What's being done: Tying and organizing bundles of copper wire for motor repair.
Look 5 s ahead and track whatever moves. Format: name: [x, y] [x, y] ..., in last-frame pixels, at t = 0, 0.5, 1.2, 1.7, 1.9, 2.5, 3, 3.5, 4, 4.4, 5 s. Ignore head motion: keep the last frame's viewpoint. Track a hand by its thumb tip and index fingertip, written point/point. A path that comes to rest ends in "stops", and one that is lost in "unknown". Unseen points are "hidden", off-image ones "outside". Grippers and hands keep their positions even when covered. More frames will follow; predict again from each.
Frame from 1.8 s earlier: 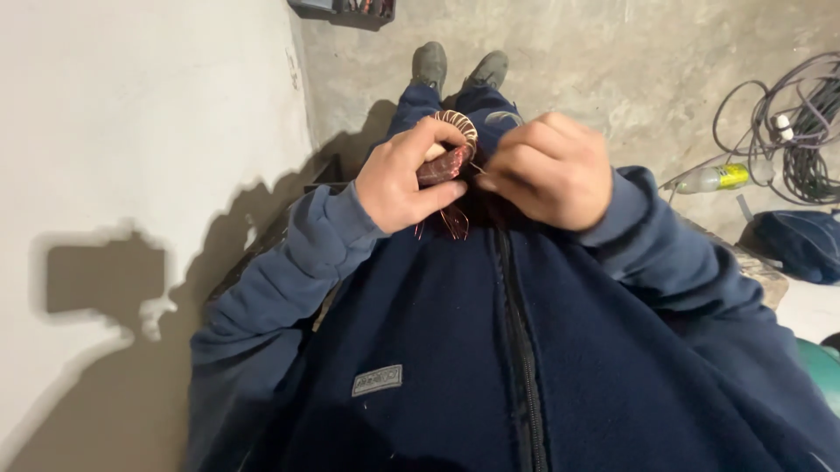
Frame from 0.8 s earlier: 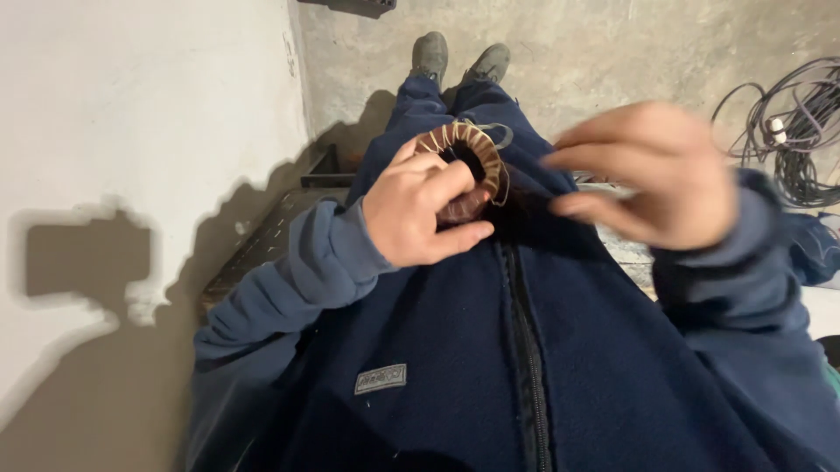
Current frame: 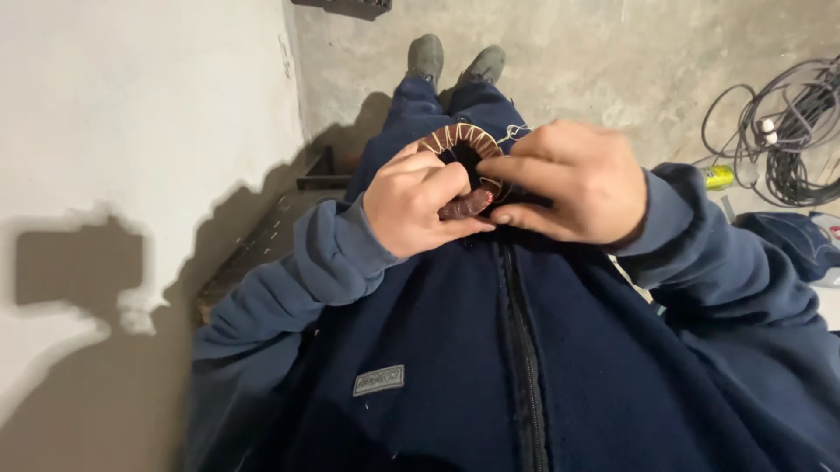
copper wire coil bundle: [467, 176] [463, 170] [488, 126] [504, 81] [562, 85] [708, 169] [701, 150] [594, 228] [529, 319] [488, 356] [484, 347]
white lacing string: [509, 135] [511, 134] [546, 108] [573, 87] [662, 92] outside [821, 259] [595, 352] [507, 328] [495, 358] [485, 386]
left hand: [485, 224]/[455, 196] [487, 221]/[458, 189] [505, 181]/[481, 144] [502, 133]/[500, 96] [546, 134]/[551, 98] [678, 189]/[701, 165] [686, 143]/[707, 130] [580, 216]/[609, 208] [511, 315]/[525, 312] outside [644, 435]/[698, 443]
right hand: [500, 208]/[494, 167] [490, 201]/[483, 167] [515, 148]/[509, 105] [660, 90]/[604, 142] [820, 120]/[679, 166] outside [802, 414]/[777, 324] outside/[512, 423] [502, 352]/[535, 307] [473, 383]/[500, 347] [477, 372]/[496, 344]

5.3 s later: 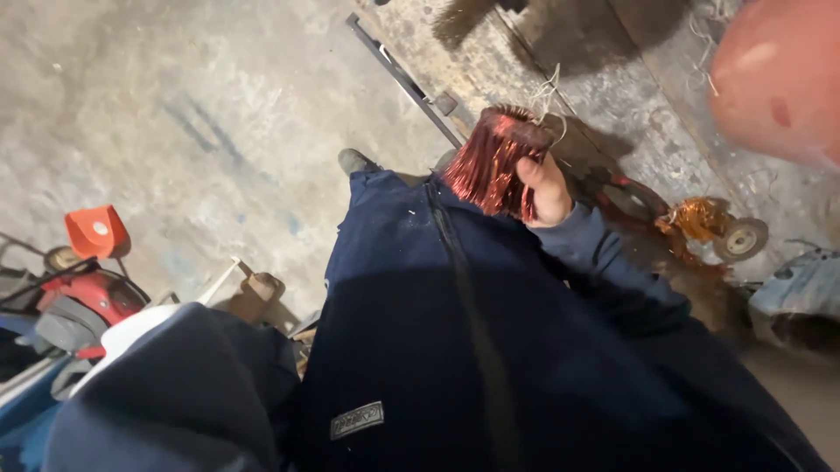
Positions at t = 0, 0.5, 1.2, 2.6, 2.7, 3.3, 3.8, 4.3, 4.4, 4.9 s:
copper wire coil bundle: [499, 163] [360, 209] [287, 243] [308, 222] [312, 221] [521, 144] [516, 108] stops
red and black cutting pliers: [627, 199] [627, 199] [627, 199] [627, 199] [627, 199] [627, 199] [627, 199] [627, 199] [627, 199] [646, 197]
white lacing string: [549, 105] [366, 190] [272, 230] hidden hidden hidden [680, 444] [579, 249] [579, 240] [583, 258]
left hand: [341, 297]/[303, 210] [364, 248]/[347, 150] [292, 278]/[269, 167] [311, 249]/[302, 196] [313, 247]/[305, 194] [539, 152]/[560, 97] [596, 262]/[665, 226] [574, 382]/[586, 366] [571, 387]/[585, 368] [574, 353]/[577, 298]
right hand: [528, 161]/[499, 130] [365, 258]/[356, 174] [280, 230]/[268, 205] unknown

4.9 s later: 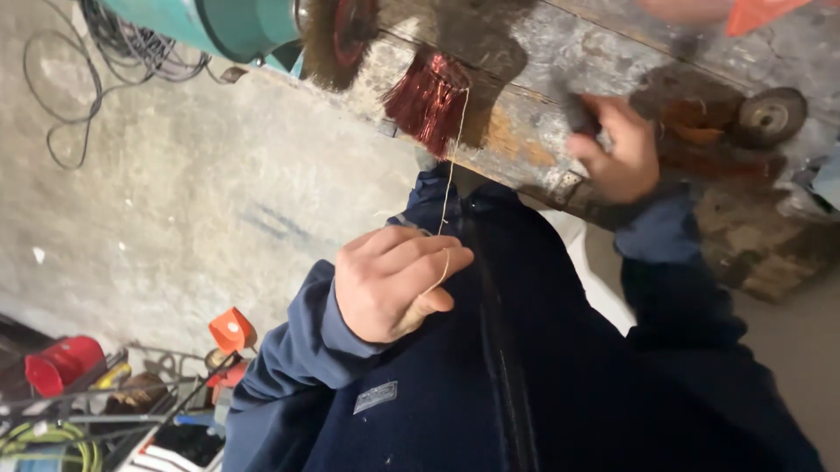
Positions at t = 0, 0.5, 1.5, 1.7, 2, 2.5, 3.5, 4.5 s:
red and black cutting pliers: [581, 118] [456, 194] [458, 184] [460, 178] [456, 168] [453, 164] [548, 145] [556, 178]
white lacing string: [446, 210] [429, 257] [437, 269] [438, 269] [465, 221] [443, 243] [469, 207] hidden
left hand: [468, 301]/[463, 248] [437, 286]/[457, 253] [451, 298]/[455, 262] [452, 299]/[457, 263] [487, 306]/[472, 273] [516, 329]/[495, 325] [507, 252]/[498, 239] outside
right hand: [557, 153]/[562, 110] [464, 228]/[436, 209] [459, 209]/[427, 198] [458, 200]/[439, 200] [448, 189]/[434, 197] [439, 173]/[439, 186] [537, 165]/[558, 121] [566, 44]/[585, 1]

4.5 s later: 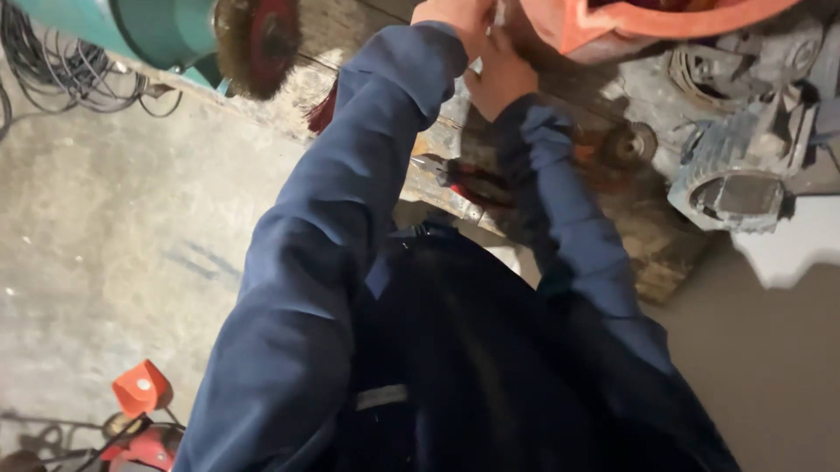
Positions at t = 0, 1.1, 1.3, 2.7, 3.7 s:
white lacing string: hidden [413, 62] [375, 176] hidden [352, 329]
left hand: [482, 20]/[488, 9] [394, 102]/[393, 68] [364, 189]/[347, 129] [204, 318]/[223, 312] [358, 319]/[364, 312]
right hand: [468, 74]/[480, 41] [424, 75]/[426, 67] [400, 179]/[390, 173] [167, 376]/[147, 361] [420, 146]/[423, 157]

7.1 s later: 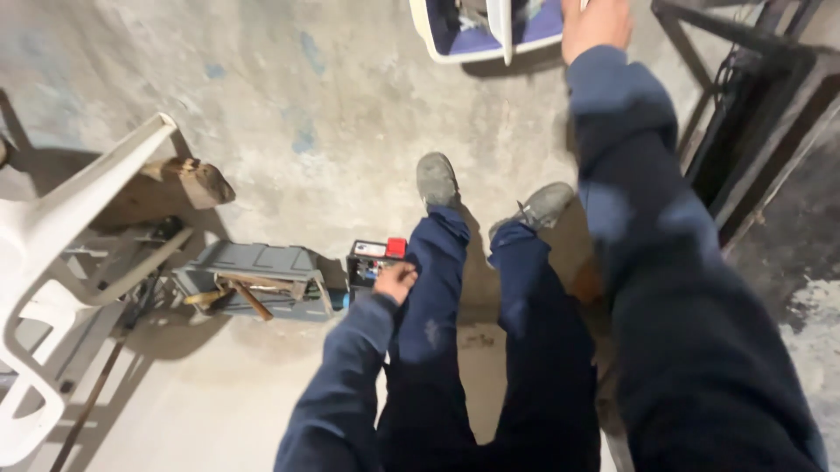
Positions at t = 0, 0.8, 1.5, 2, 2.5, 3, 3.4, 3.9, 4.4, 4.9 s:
purple bin with white swing lid: [491, 26] [565, 5] stops
left hand: [418, 273]/[414, 266] [533, 359]/[540, 335] outside outside outside outside outside outside outside outside
right hand: outside [610, 326]/[616, 320] outside outside outside outside outside unknown

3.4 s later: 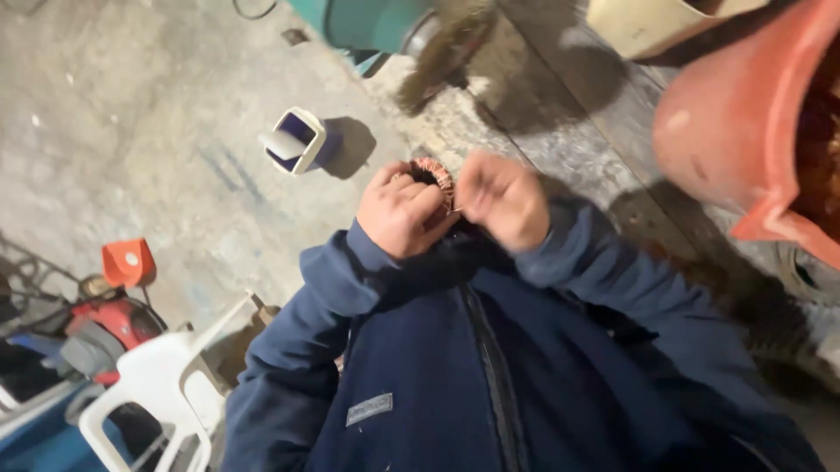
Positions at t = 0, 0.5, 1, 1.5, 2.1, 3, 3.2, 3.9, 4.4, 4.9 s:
copper wire coil bundle: [436, 190] [395, 198] [364, 259] [343, 271] [339, 270] [253, 330] [262, 338] [296, 294] [315, 314] [344, 332]
left hand: [453, 215]/[439, 206] [418, 235]/[392, 236] [375, 293]/[350, 288] [348, 298]/[323, 282] [311, 289]/[304, 264] [224, 347]/[248, 332] [225, 344]/[245, 328] [195, 386]/[185, 394] [256, 394]/[249, 403] [302, 426]/[296, 437]
right hand: [463, 192]/[465, 199] [429, 237]/[447, 243] [381, 243]/[400, 251] [262, 213]/[280, 214] [338, 243]/[323, 251] [226, 302]/[221, 294] [225, 329]/[233, 329] [259, 293]/[280, 293] [278, 318]/[297, 312] [309, 345]/[326, 336]

